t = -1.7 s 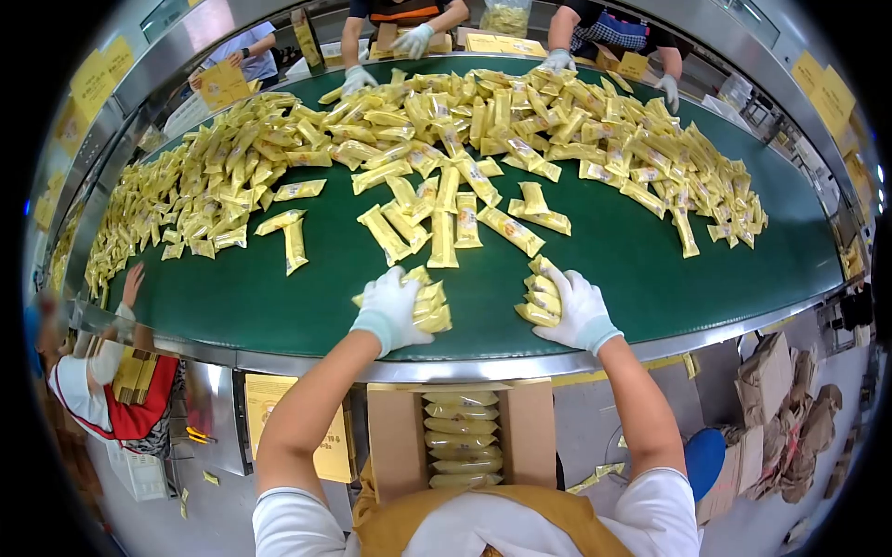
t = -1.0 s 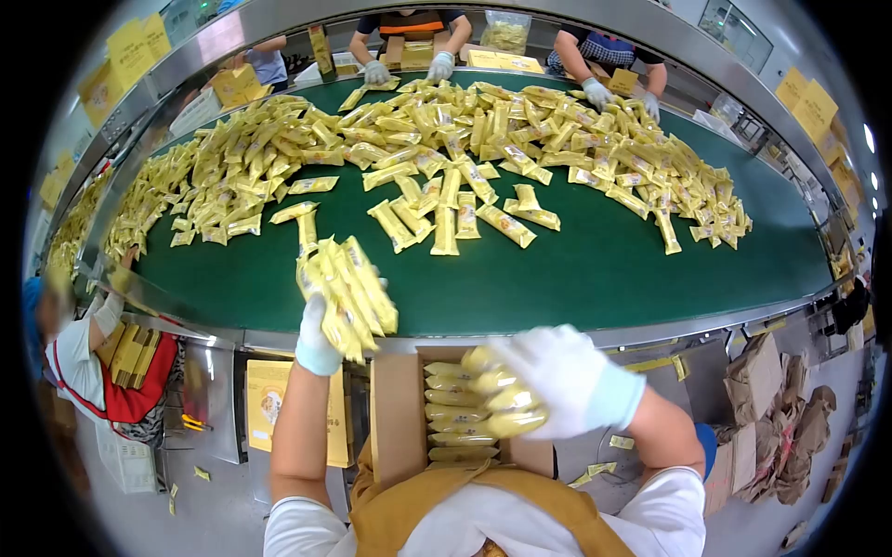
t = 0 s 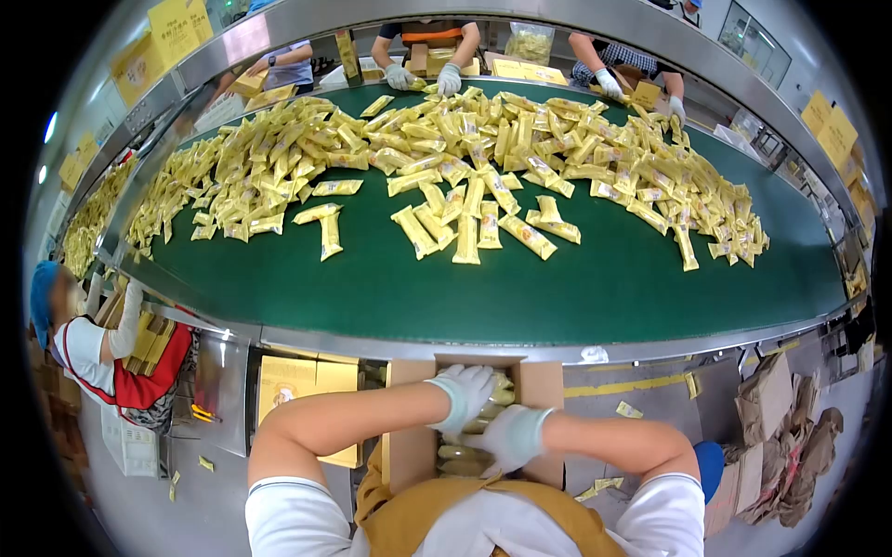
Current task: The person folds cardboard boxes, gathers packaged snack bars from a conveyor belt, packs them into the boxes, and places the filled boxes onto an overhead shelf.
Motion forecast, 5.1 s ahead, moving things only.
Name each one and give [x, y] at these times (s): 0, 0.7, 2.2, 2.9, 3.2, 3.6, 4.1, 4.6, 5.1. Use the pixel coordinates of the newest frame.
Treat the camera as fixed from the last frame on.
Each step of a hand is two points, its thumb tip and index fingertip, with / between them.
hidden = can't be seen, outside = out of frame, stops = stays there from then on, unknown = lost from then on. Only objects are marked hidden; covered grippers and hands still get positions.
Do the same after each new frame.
yellow cardboard box: [474, 421] [474, 421] [474, 421] [474, 421] [474, 421] [474, 421] [474, 421] [504, 414] [553, 341]
bunch of yellow snack bars: [424, 228] [426, 223] [391, 273] [401, 298] [381, 289] [488, 396] [477, 400] [527, 390] [527, 390]
bunch of yellow snack bars: [542, 228] [528, 231] [515, 274] [523, 293] [511, 356] [459, 465] [495, 460] stops
yellow snack bar: [467, 238] [464, 241] [449, 315] stops
left hand: [462, 427]/[491, 382] [471, 249]/[451, 221] [390, 290]/[381, 275] [404, 315]/[399, 277] [380, 309]/[364, 265] [480, 425]/[503, 374] [505, 478]/[505, 407] [400, 401]/[393, 373] [501, 407]/[442, 324]
right hand: [479, 460]/[479, 445] [507, 249]/[519, 217] [534, 277]/[523, 259] [523, 320]/[536, 267] [526, 398]/[513, 320] [467, 484]/[461, 439] [524, 380]/[541, 364] [569, 379]/[570, 373] [631, 340]/[629, 330]

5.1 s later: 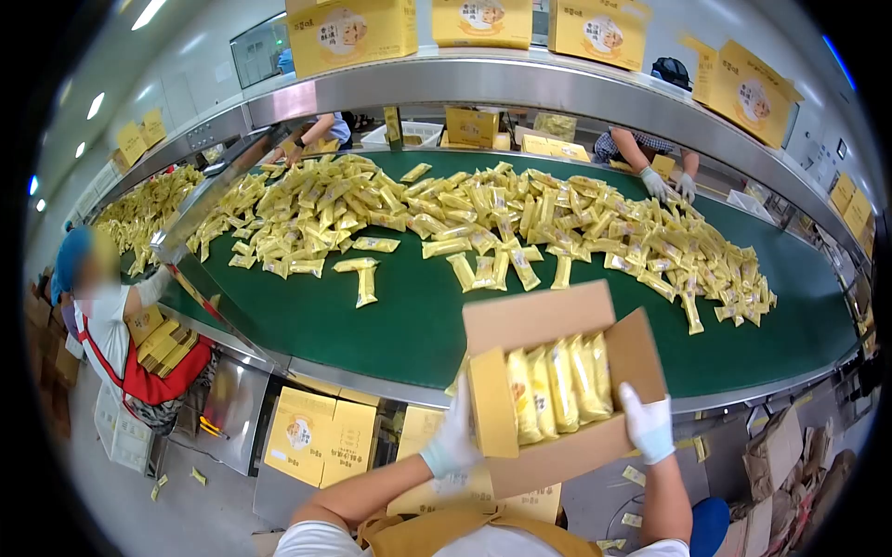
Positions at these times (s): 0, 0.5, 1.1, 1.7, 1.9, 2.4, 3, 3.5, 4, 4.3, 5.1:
yellow cardboard box: [560, 390] [571, 26] [570, 44] [569, 55] [569, 55] [569, 55] hidden hidden hidden hidden hidden
yellow cardboard box: [467, 480] [467, 480] [467, 480] [486, 462] [487, 468] [693, 424] [689, 292] [659, 257] [641, 265] [619, 269] [563, 318]
heap of yellow snack bars: hidden hidden hidden [665, 248] [665, 248] [665, 248] [670, 254] [633, 240] [600, 263] [563, 274] [460, 308]
left hand: [510, 444]/[466, 366] [489, 16]/outside [506, 210]/[503, 182] [422, 441]/[394, 425] [417, 444]/[398, 425] [534, 424]/[547, 394] [591, 413]/[610, 388] [599, 408]/[614, 379] [606, 396]/[621, 367] [595, 392]/[602, 370] [487, 400]/[451, 356]
right hand: [628, 385]/[627, 378] outside/[656, 1] [613, 184]/[610, 164] [551, 449]/[567, 442] [555, 471]/[563, 453] [718, 464]/[714, 455] [697, 313]/[696, 310] [662, 281]/[666, 274] [639, 314]/[645, 296] [618, 340]/[623, 323] [578, 405]/[581, 394]

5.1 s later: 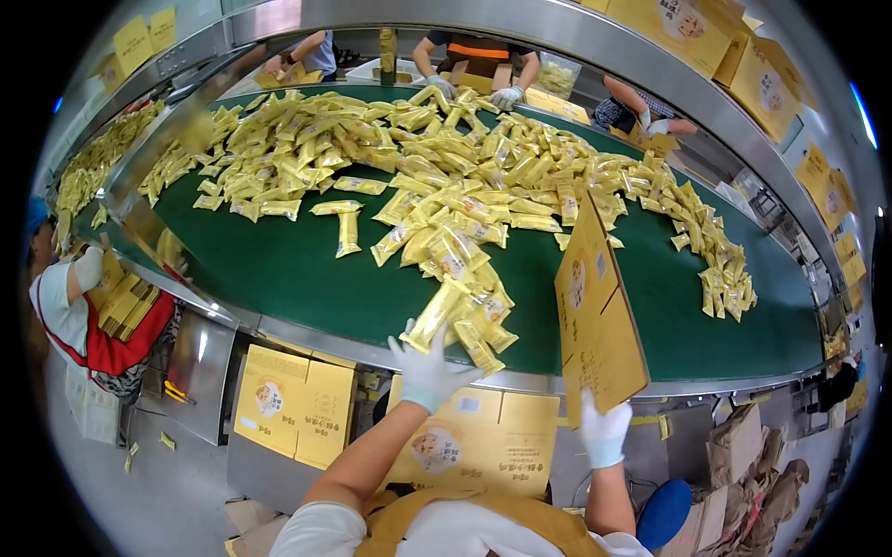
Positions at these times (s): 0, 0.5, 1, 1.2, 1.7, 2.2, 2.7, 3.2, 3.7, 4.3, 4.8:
yellow cardboard box: [596, 306] [574, 308] [568, 459] [569, 451] [569, 460] [580, 478] [555, 481] [550, 469] [461, 470] [461, 472] [469, 458]
left hand: [481, 373]/[444, 322] [444, 316]/[422, 303] [456, 516]/[494, 508] [470, 542]/[510, 539] [479, 520]/[506, 519] [478, 532]/[511, 521] outside/[484, 540] [481, 535]/[460, 515] [475, 459]/[490, 441] [496, 452]/[489, 393] [470, 507]/[511, 427]
right hand: [583, 390]/[587, 379] [579, 383]/[580, 376] [645, 434]/[637, 404] [652, 409]/[644, 384] [642, 406]/[660, 371] [646, 438]/[655, 417] [616, 447]/[616, 423] [612, 432]/[611, 407] [516, 520]/[526, 480] [516, 495]/[517, 462] [509, 460]/[555, 403]

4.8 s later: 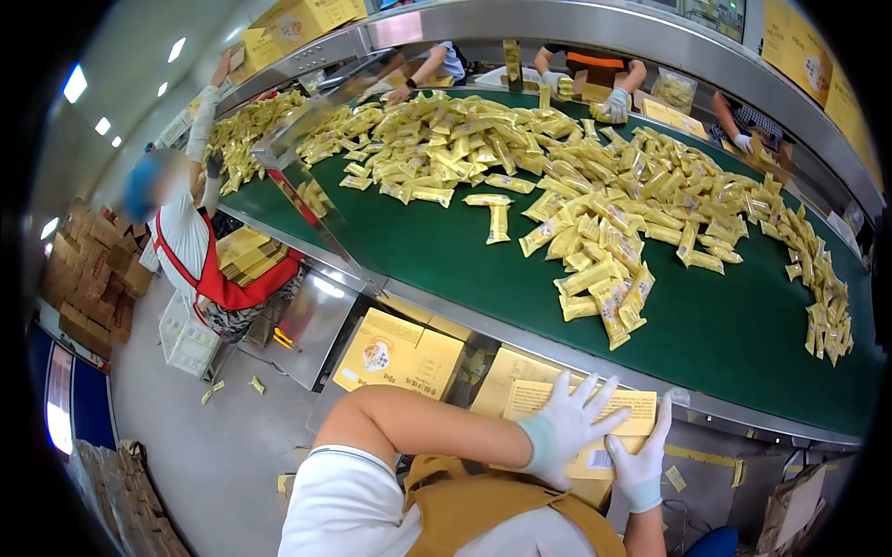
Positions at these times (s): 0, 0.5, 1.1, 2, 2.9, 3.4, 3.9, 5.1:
yellow cardboard box: [578, 434] [607, 421] [562, 431] [537, 406] stops
bunch of yellow snack bars: hidden hidden hidden [594, 270] [567, 301] [652, 259] [627, 292] [550, 247]
bunch of yellow snack bars: hidden hidden hidden [619, 288] [624, 324] [641, 306] [659, 336] [573, 286]
left hand: [567, 480]/[625, 408] [564, 383]/[589, 347] [544, 397]/[533, 394] [591, 299]/[616, 266] [562, 315]/[565, 291] [656, 275]/[650, 253] [611, 293]/[625, 281] [557, 268]/[554, 241]
right hand: [613, 445]/[665, 396] [669, 428]/[674, 405] [587, 426]/[637, 381] [607, 303]/[626, 260] [628, 346]/[632, 323] [640, 330]/[651, 313] [669, 349]/[672, 339] [575, 314]/[584, 277]

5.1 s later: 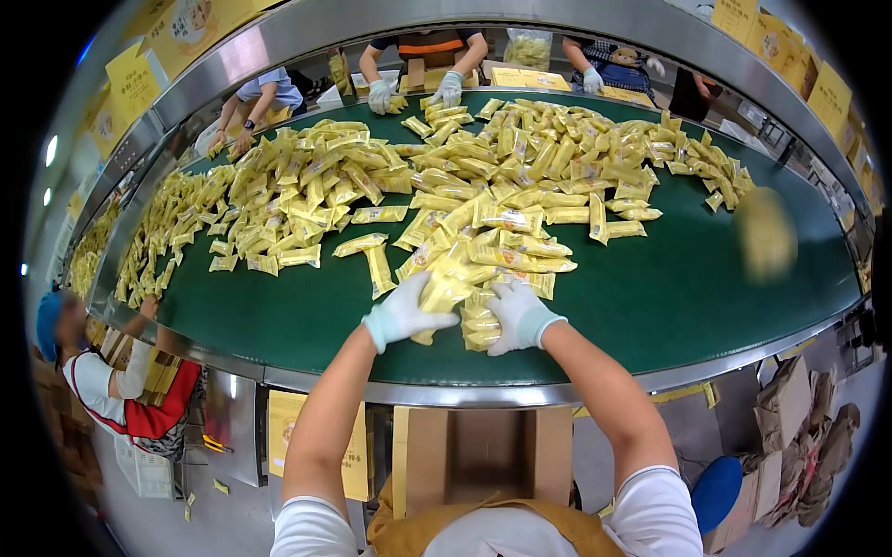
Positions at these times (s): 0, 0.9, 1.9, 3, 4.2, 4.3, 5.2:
bunch of yellow snack bars: [440, 295] [483, 332] [336, 388] [473, 435] [452, 435] stops
bunch of yellow snack bars: [482, 319] [556, 347] [474, 479] [450, 496] [449, 485] stops
bunch of yellow snack bars: hidden hidden hidden hidden [385, 328] [382, 333] [439, 302]
left hand: [456, 321]/[443, 281] [478, 372]/[471, 318] [277, 363]/[338, 343] [462, 469]/[491, 420] [392, 359]/[373, 304] [384, 344]/[366, 307] [447, 333]/[429, 296]
right hand: [494, 350]/[492, 304] [560, 375]/[566, 335] [498, 507]/[471, 442] [463, 522]/[465, 498] [531, 344]/[542, 319] [537, 350]/[552, 330] [508, 338]/[514, 332]

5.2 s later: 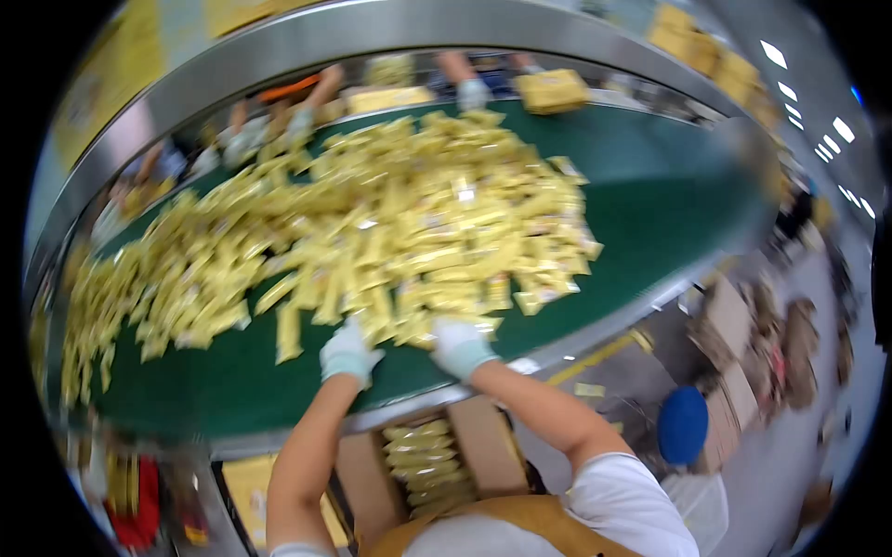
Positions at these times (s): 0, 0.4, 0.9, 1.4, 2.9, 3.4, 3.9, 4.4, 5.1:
bunch of yellow snack bars: [365, 329] [332, 357] [337, 382] [296, 322] [259, 437] [417, 481] [317, 469] [398, 501] [382, 462]
bunch of yellow snack bars: [453, 331] [457, 347] [451, 358] [456, 333] [398, 510] [404, 515] [409, 520] [403, 534] [383, 523]
left hand: [380, 354]/[354, 325] [344, 380]/[330, 334] [352, 411]/[316, 354] [314, 308]/[299, 317] [201, 426]/[248, 386] [428, 497]/[397, 439] [252, 458]/[312, 416] [412, 510]/[394, 456] [363, 510]/[375, 475]
right hand: [435, 343]/[439, 336] [452, 361]/[457, 331] [459, 390]/[466, 346] [458, 362]/[467, 318] [418, 517]/[400, 496] [415, 524]/[387, 503] [419, 531]/[386, 507] [388, 513]/[366, 491] [401, 525]/[389, 512]

